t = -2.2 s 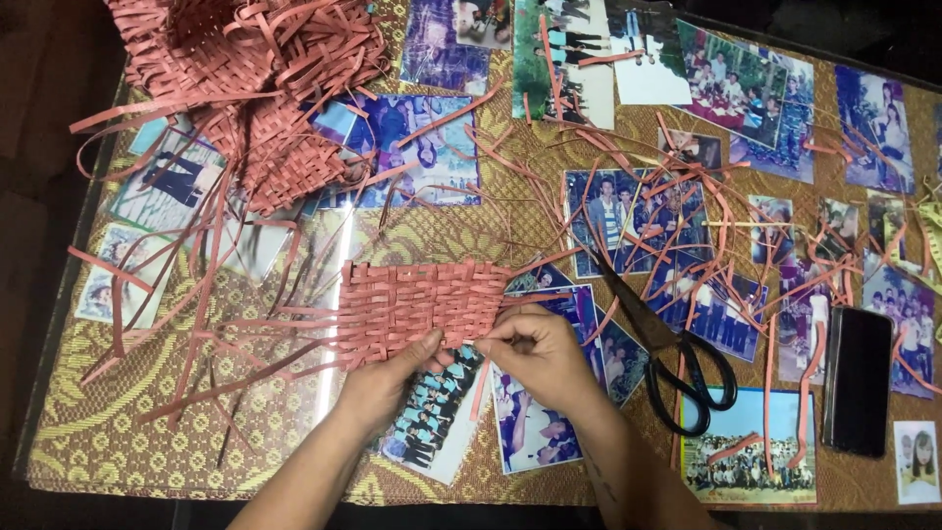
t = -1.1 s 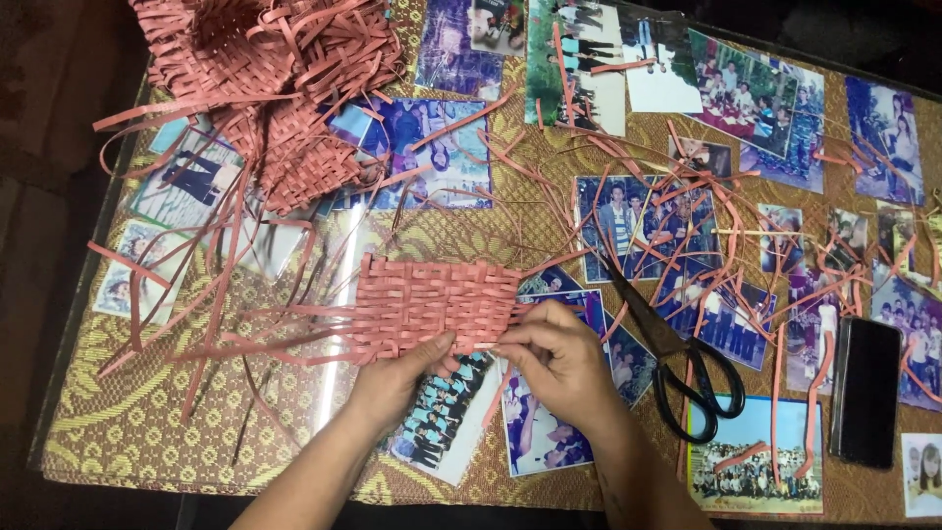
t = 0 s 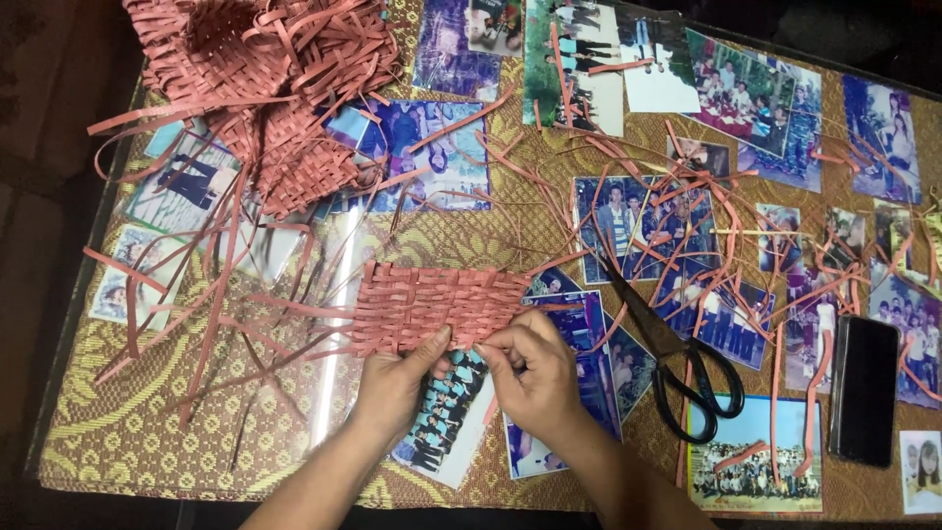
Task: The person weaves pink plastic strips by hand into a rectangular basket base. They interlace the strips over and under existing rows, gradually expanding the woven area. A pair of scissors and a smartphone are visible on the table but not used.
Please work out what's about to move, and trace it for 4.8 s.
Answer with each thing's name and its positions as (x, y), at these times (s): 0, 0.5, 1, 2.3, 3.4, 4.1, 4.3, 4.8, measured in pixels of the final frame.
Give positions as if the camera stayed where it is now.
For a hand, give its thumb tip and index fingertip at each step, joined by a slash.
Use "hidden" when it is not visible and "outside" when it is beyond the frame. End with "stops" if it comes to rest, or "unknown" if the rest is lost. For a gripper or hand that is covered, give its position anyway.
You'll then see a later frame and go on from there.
pink woven rectangular panel with loose strip ends: (436, 308) (434, 303) (442, 303) (427, 290) (447, 276) (435, 298) stops
left hand: (441, 340)/(437, 369) (439, 339)/(443, 364) (437, 343)/(455, 368) (420, 325)/(434, 346) (441, 346)/(453, 331) (427, 327)/(449, 351) (424, 326)/(446, 342) (429, 327)/(457, 360)

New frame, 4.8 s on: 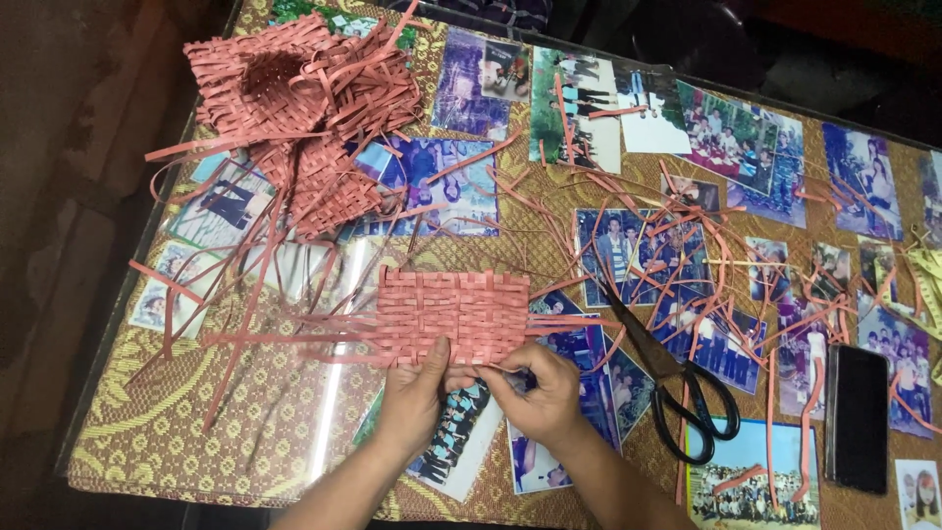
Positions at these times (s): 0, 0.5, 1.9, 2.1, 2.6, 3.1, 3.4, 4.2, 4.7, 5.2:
pink woven rectangular panel with loose strip ends: (452, 318) (449, 323) (458, 320) (461, 328) (463, 327) (471, 332) (469, 332) (436, 321) (440, 328) (440, 332)
left hand: (442, 344)/(468, 377) (442, 348)/(468, 387) (444, 355)/(465, 364) (450, 366)/(471, 372) (451, 368)/(468, 383) (456, 372)/(468, 396) (457, 374)/(470, 397) (438, 363)/(444, 363) (445, 369)/(456, 376) (445, 371)/(451, 386)
right hand: (481, 372)/(504, 369) (481, 372)/(493, 367) (484, 361)/(505, 366) (487, 361)/(510, 368) (515, 378)/(502, 367) (533, 394)/(509, 371) (522, 387)/(508, 375) (524, 354)/(515, 343) (516, 359)/(512, 354) (511, 356)/(508, 352)

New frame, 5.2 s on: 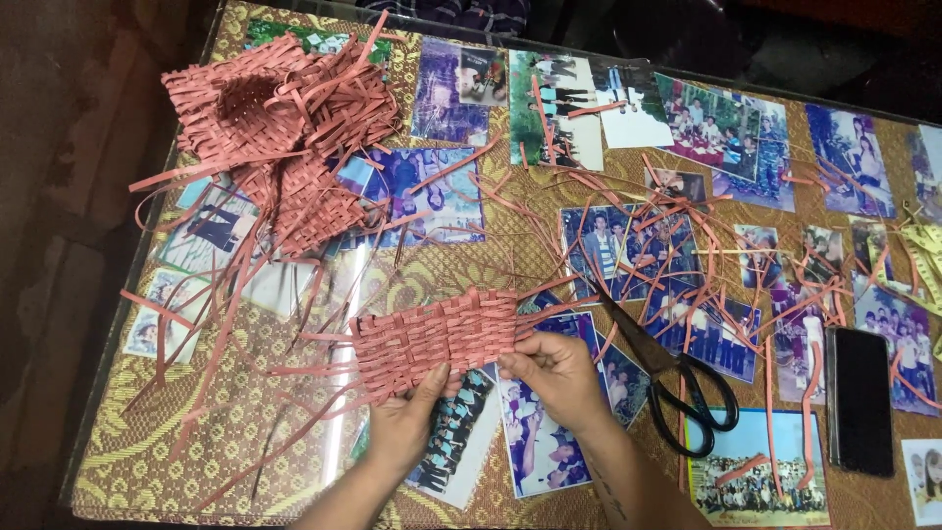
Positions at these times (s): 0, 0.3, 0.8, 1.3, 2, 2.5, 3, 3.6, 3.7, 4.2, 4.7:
pink woven rectangular panel with loose strip ends: (434, 342) (435, 344) (419, 326) (420, 352) (396, 336) (379, 320) (381, 323) (410, 341) (421, 351) (428, 356) (412, 347)
left hand: (441, 380)/(448, 395) (436, 378)/(446, 382) (427, 371)/(436, 373) (446, 386)/(446, 422) (427, 378)/(423, 382) (427, 367)/(403, 389) (427, 369)/(401, 384) (446, 380)/(449, 389) (454, 390)/(437, 417) (460, 393)/(460, 434) (452, 379)/(432, 405)
right hand: (504, 361)/(502, 357) (497, 363)/(506, 371) (500, 364)/(493, 379) (497, 362)/(495, 378) (522, 348)/(510, 338) (499, 368)/(503, 367) (505, 426)/(489, 429) (484, 379)/(492, 396) (484, 377)/(489, 388) (484, 369)/(495, 383) (497, 360)/(504, 377)

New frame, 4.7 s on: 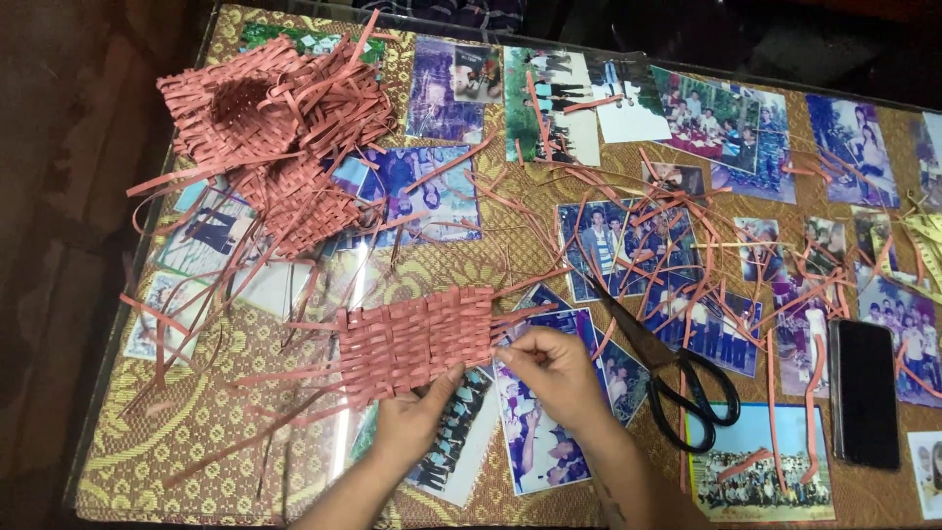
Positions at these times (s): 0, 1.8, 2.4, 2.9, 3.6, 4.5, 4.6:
pink woven rectangular panel with loose strip ends: (415, 343) (438, 378) (442, 371) (439, 364) (422, 336) (391, 342) (398, 341)
left hand: (456, 374)/(436, 401) (459, 403)/(478, 396) (466, 400)/(476, 393) (478, 405)/(472, 390) (464, 379)/(461, 365) (439, 378)/(445, 371) (442, 379)/(446, 366)
right hand: (500, 355)/(507, 371) (491, 373)/(512, 395) (495, 379)/(518, 395) (498, 385)/(505, 398) (489, 375)/(504, 382) (503, 357)/(493, 361) (512, 352)/(506, 339)

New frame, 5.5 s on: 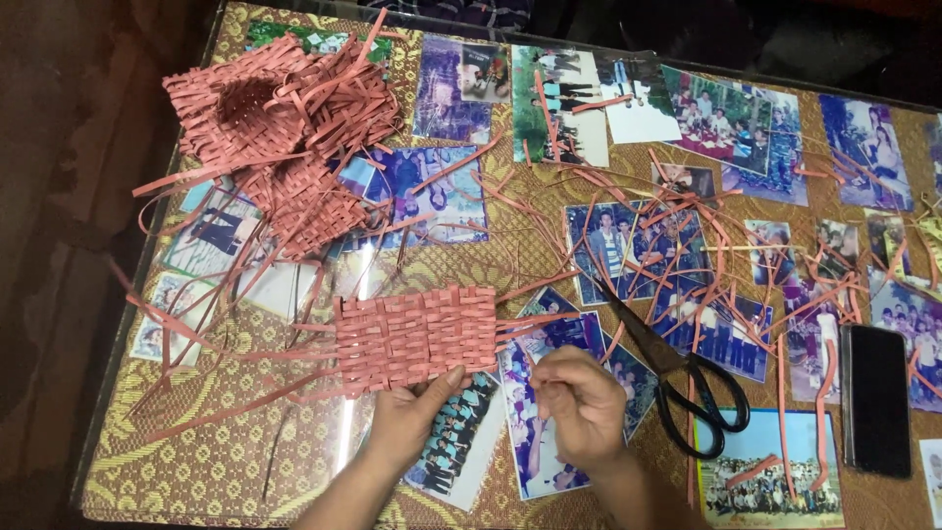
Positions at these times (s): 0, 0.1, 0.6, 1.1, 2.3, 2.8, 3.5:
pink woven rectangular panel with loose strip ends: (417, 337) (414, 338) (387, 330) (404, 339) (415, 331) (395, 326) (379, 346)
left hand: (459, 377)/(421, 430) (461, 381)/(420, 431) (433, 368)/(439, 370) (445, 381)/(447, 405) (449, 393)/(448, 403) (471, 390)/(476, 382) (469, 388)/(478, 385)
right hand: (546, 383)/(537, 382) (548, 380)/(536, 379) (599, 367)/(599, 330) (686, 423)/(704, 403) (529, 379)/(544, 376) (499, 390)/(511, 392) (674, 405)/(706, 375)

